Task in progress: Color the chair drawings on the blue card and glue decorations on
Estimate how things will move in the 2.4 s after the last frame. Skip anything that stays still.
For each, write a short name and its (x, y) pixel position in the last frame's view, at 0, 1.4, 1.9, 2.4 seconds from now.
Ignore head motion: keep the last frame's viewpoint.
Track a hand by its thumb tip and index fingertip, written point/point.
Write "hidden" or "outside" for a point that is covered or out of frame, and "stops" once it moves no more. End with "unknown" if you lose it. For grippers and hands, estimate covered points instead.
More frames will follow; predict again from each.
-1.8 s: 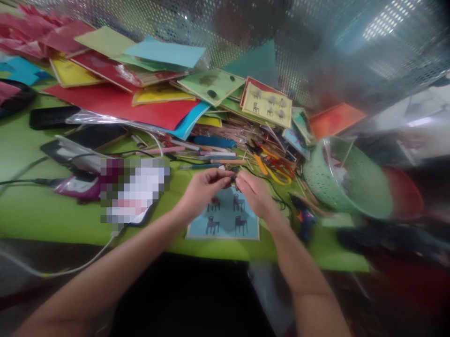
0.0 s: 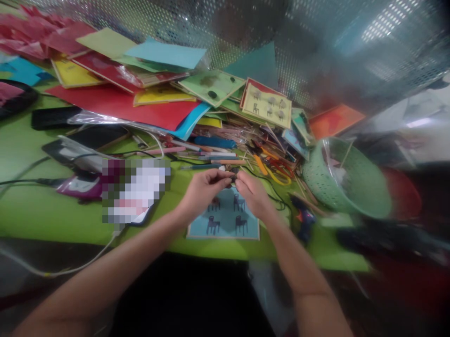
small dark decoration piece: (233, 176) (204, 168) (218, 170) (232, 172)
left hand: (232, 180)/(232, 176) (210, 171)/(214, 167) (214, 174)/(215, 172) (231, 177)/(237, 167)
right hand: (235, 180)/(243, 189) (256, 174)/(261, 181) (238, 173)/(235, 168) (235, 174)/(235, 173)

